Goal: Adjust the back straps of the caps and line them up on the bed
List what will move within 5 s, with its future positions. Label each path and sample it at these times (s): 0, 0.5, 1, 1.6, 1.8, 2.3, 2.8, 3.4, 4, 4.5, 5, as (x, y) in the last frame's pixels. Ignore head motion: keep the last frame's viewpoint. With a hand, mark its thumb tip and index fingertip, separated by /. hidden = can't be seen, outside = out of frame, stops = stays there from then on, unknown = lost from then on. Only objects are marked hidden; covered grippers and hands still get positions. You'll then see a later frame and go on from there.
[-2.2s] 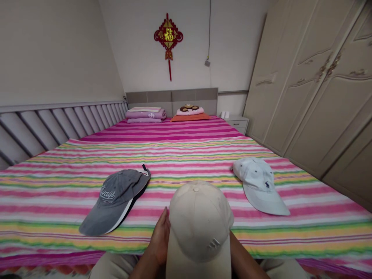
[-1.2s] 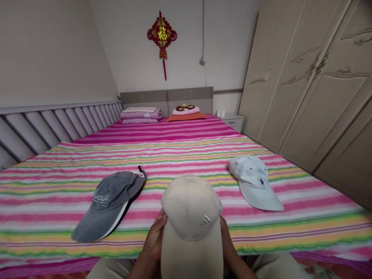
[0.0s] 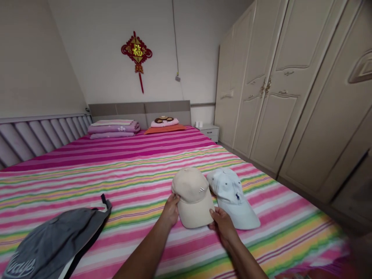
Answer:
beige baseball cap: (194, 196) (195, 201) (195, 202) (195, 203) (194, 204) (195, 204) (195, 205) (195, 204) (192, 208) stops
gray Always cap: (52, 244) (52, 244) (52, 244) (52, 244) (52, 244) (52, 244) (52, 244) (52, 244) (52, 244) (48, 265) (45, 265)
left hand: (182, 195)/(178, 189) (184, 199)/(181, 194) (184, 202)/(182, 195) (184, 203)/(181, 196) (185, 203)/(181, 196) (184, 204)/(181, 197) (185, 204)/(183, 197) (184, 209)/(185, 205) outside/(129, 267) outside outside
right hand: (208, 208)/(209, 209) (213, 213)/(214, 212) (214, 215)/(214, 216) (215, 217)/(217, 220) (215, 219)/(217, 223) (210, 225)/(212, 229) (209, 227)/(211, 232) (210, 227)/(211, 232) (193, 248)/(197, 251) outside outside

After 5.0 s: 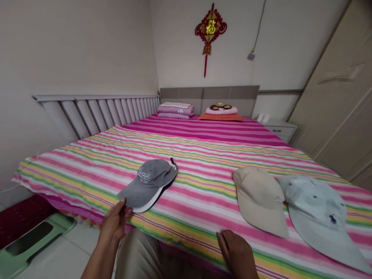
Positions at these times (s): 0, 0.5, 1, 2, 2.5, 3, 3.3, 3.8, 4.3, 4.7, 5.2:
gray Always cap: (148, 183) (151, 172) (206, 218) (228, 252) (238, 276) outside outside outside outside stops
left hand: (126, 200)/(124, 201) (148, 196)/(143, 190) (194, 265)/(197, 237) (193, 220)/(200, 212) (213, 223)/(213, 213) (226, 222)/(227, 220) (235, 228)/(236, 229) (235, 228)/(233, 223) (228, 223)/(224, 220) (230, 227)/(227, 221) (229, 234)/(226, 228)
right hand: (220, 235)/(221, 240) (218, 232)/(221, 240) (240, 199)/(226, 196) (258, 242)/(253, 238) (278, 268)/(262, 246) (285, 242)/(274, 239) (269, 235)/(263, 239) (246, 223)/(245, 230) (240, 227)/(240, 235) (239, 226)/(238, 232) (236, 227)/(232, 223)

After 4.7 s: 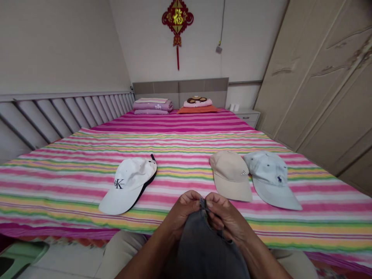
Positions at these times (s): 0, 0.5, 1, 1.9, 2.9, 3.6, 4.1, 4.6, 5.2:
gray Always cap: (209, 248) (207, 247) (206, 249) (207, 251) (209, 257) (208, 257) (207, 256) (200, 259) (207, 258)
left hand: (201, 203)/(200, 200) (200, 209)/(199, 205) (202, 207)/(200, 204) (204, 212)/(208, 207) (206, 226)/(212, 220) (205, 220)/(206, 220) (206, 217)/(206, 219) (205, 214)/(205, 218) (199, 219)/(202, 210)
right hand: (207, 200)/(209, 206) (205, 201)/(203, 200) (201, 206)/(198, 203) (212, 194)/(212, 200) (208, 212)/(210, 214) (206, 216)/(212, 210) (208, 203)/(212, 206) (200, 225)/(194, 225) (210, 208)/(215, 219)

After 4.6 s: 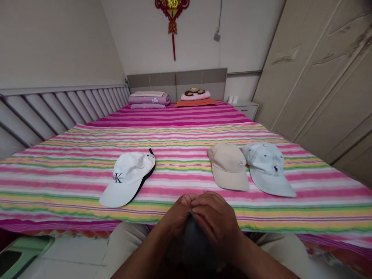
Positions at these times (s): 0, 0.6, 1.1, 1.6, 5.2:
gray Always cap: (198, 243) (205, 242) (205, 245) (206, 248) hidden
left hand: (203, 203)/(203, 207) (197, 208)/(200, 199) (199, 208)/(203, 205) (201, 216)/(191, 213) unknown
right hand: (198, 213)/(192, 213) (207, 197)/(213, 207) (202, 210)/(199, 199) (204, 210)/(199, 203) unknown

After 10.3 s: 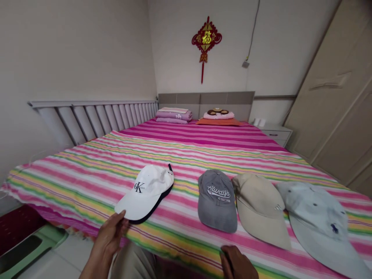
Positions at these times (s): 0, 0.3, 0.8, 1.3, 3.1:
white CK cap: (146, 191) (151, 178) (196, 212) (202, 215) (230, 243)
left hand: (125, 213)/(122, 212) (140, 214)/(137, 200) (181, 268)/(182, 243) (190, 269)/(192, 244) (186, 201)/(218, 202)
right hand: (223, 254)/(221, 250) (216, 246)/(215, 248) (237, 187)/(218, 180) (232, 224)/(217, 207) (262, 218)/(241, 206)

